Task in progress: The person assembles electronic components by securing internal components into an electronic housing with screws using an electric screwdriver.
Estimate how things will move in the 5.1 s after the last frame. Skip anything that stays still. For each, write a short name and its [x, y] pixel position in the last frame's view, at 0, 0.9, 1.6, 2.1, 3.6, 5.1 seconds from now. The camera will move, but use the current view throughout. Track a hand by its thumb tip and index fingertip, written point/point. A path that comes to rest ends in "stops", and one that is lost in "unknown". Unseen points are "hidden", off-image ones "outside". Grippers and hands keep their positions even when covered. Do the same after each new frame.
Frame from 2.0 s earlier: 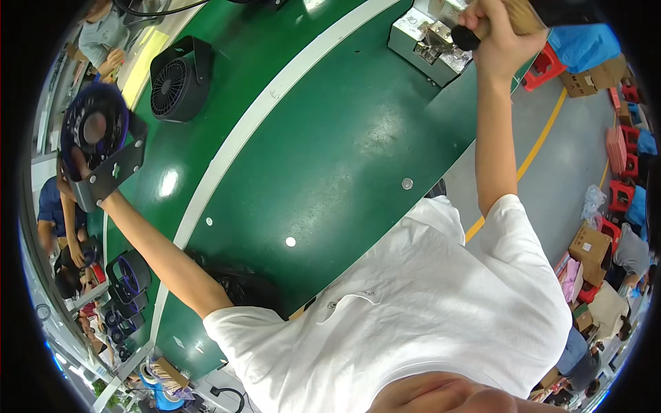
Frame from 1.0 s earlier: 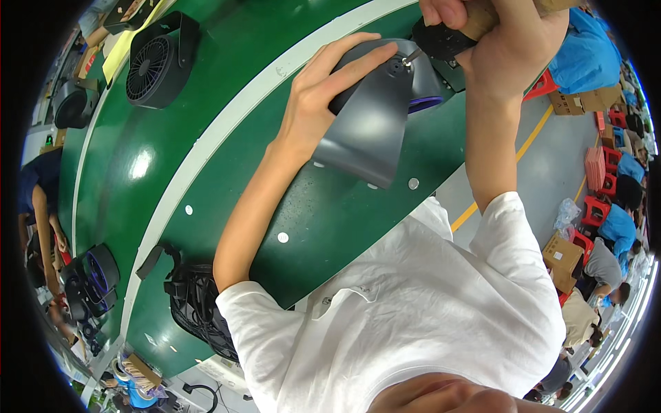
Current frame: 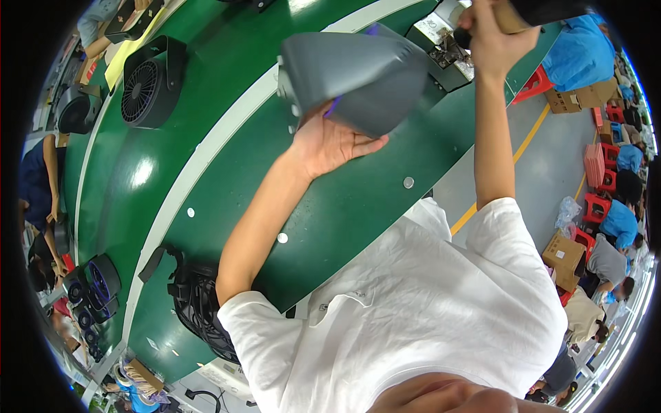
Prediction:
electric screwdriver with taped grip: [516, 14] [432, 3] [496, 3] [470, 35] [503, 20] [491, 21]
gray desk fan with purple ring: [356, 81] [345, 82] [324, 74] [159, 127] stops
gray desk fan with purple ring: hidden hidden [222, 8] [222, 8] [383, 109] [390, 109]
left hand: [334, 81]/[374, 92] [337, 85]/[386, 108] [285, 65]/[329, 76] [116, 83]/[118, 91] [374, 101]/[394, 66] [379, 96]/[402, 62]

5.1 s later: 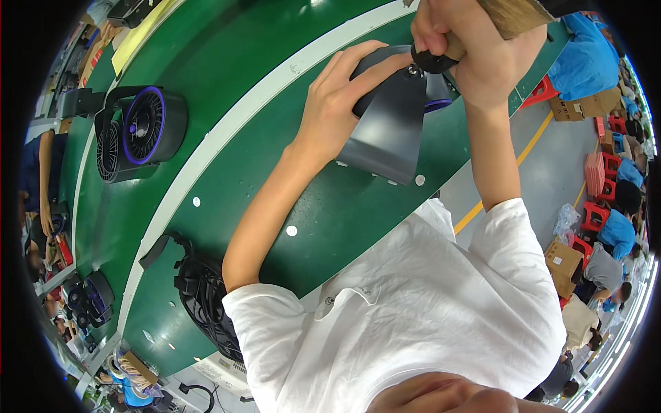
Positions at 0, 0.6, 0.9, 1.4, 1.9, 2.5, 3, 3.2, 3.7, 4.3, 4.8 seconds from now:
electric screwdriver with taped grip: [506, 19] [530, 24] [496, 19] [464, 13] [456, 13] [477, 51] [465, 56] [464, 52] [545, 53] [502, 22] [519, 30]
gray desk fan with purple ring: [393, 108] [387, 88] [371, 74] [372, 76] [375, 76] [212, 53] [186, 60] stops
gray desk fan with purple ring: hidden outside outside outside outside outside outside outside outside [393, 102] [404, 105]
left hand: [381, 95]/[407, 59] [352, 73]/[380, 78] [359, 84]/[400, 106] [358, 85]/[400, 111] [359, 85]/[401, 107] [168, 62]/[180, 69] outside [168, 4]/outside [190, 6]/[165, 3] [387, 100]/[404, 65] [399, 104]/[417, 63]

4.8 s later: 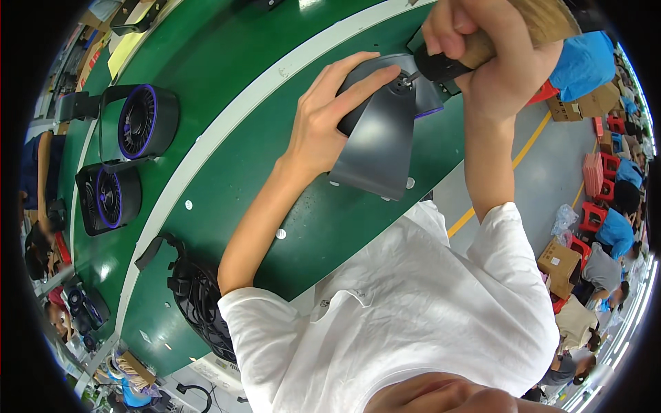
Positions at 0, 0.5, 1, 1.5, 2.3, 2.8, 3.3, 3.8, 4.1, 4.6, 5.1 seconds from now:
electric screwdriver with taped grip: [511, 29] [498, 26] [535, 23] [529, 24] [467, 15] [517, 26] [469, 57] [484, 64] [546, 66] [512, 32] [517, 39]
gray desk fan with purple ring: [384, 119] [388, 120] [386, 114] [364, 85] [367, 86] [282, 58] [159, 100] stops
gray desk fan with purple ring: outside outside outside outside outside outside outside [211, 16] [194, 18] [364, 105] [383, 107]
left hand: [381, 116]/[396, 71] [382, 113]/[402, 72] [346, 88]/[367, 84] [342, 90]/[390, 109] [351, 92]/[394, 111] [247, 37]/[267, 47] [117, 56]/[114, 41] [180, 22]/outside [166, 31]/[130, 27] [358, 100]/[382, 58] [366, 92]/[401, 64]

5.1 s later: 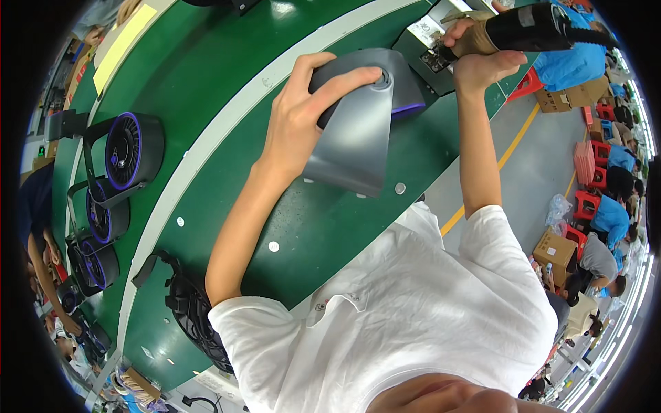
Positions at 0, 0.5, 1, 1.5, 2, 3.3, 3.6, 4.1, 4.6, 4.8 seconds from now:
electric screwdriver with taped grip: [501, 31] [518, 23] [494, 28] [488, 44] [525, 33] [521, 34] [511, 39] [483, 31] [462, 32] [484, 27]
gray desk fan with purple ring: [362, 114] [363, 115] [364, 120] [363, 123] [367, 112] hidden [335, 90] [336, 84] [341, 87] [338, 75]
left hand: [341, 102]/[377, 70] [354, 108]/[381, 68] [359, 113]/[383, 71] [358, 114]/[379, 68] [327, 96]/[379, 107] unknown

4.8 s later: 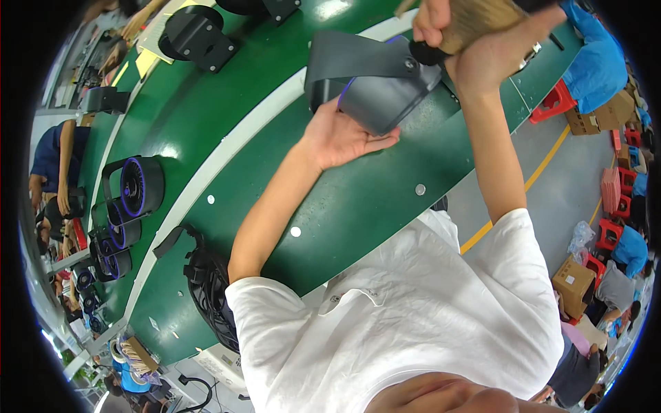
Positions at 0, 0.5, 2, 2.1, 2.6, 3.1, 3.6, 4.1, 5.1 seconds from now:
electric screwdriver with taped grip: [480, 21] [483, 66] [541, 45] [548, 46] [529, 40] [524, 38] [510, 33] [438, 26] [439, 30]
gray desk fan with purple ring: [372, 78] [180, 121] [186, 130] stops
gray desk fan with purple ring: [197, 37] [197, 37] [317, 69] [360, 84] [381, 107] [382, 107] [379, 100] [373, 96] [384, 84]
left hand: [348, 82]/[390, 103] [145, 110]/[151, 107] [304, 40]/[288, 11] [352, 69]/[354, 33] [382, 110]/[389, 77] [385, 107]/[391, 75] [385, 105]/[391, 70] [382, 102]/[387, 64] [375, 101]/[372, 55]
right hand: outside [455, 80]/[454, 46] [497, 28]/[526, 12] [504, 24]/[533, 10] [486, 24]/[512, 5] [474, 26]/[490, 6] [473, 23]/[490, 2] outside outside

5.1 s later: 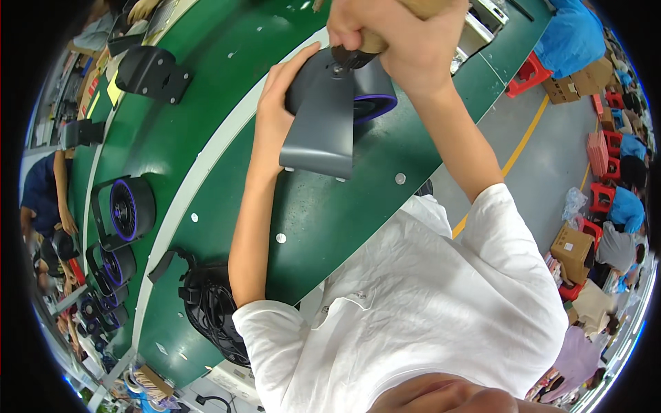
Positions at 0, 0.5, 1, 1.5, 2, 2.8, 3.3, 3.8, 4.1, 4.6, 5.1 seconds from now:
electric screwdriver with taped grip: [403, 15] [475, 6] [425, 0] [357, 26] [454, 5] [444, 60] [451, 69] [505, 22] [475, 23] [459, 21] [469, 26]
gray desk fan with purple ring: [333, 108] [314, 94] [305, 107] [297, 111] [245, 152] [134, 226] stops
gray desk fan with purple ring: [153, 73] [153, 73] [153, 73] [153, 73] [153, 73] [137, 108] [132, 111] [250, 79] [327, 111] [311, 123] [314, 131]
left hand: [334, 100]/[323, 49] [319, 107]/[363, 114] [317, 103]/[365, 118] [316, 104]/[362, 116] [259, 90]/[304, 92] [118, 123]/[110, 103] [119, 112]/[100, 110] [233, 50]/[213, 21] [323, 96]/[331, 59] [328, 95]/[353, 65] [331, 95]/[358, 65]
right hand: outside outside outside outside [383, 5]/outside [399, 70]/[414, 37] [404, 75]/[430, 40] [535, 31]/outside [518, 74]/[498, 7] [510, 92]/[476, 7] [483, 62]/outside

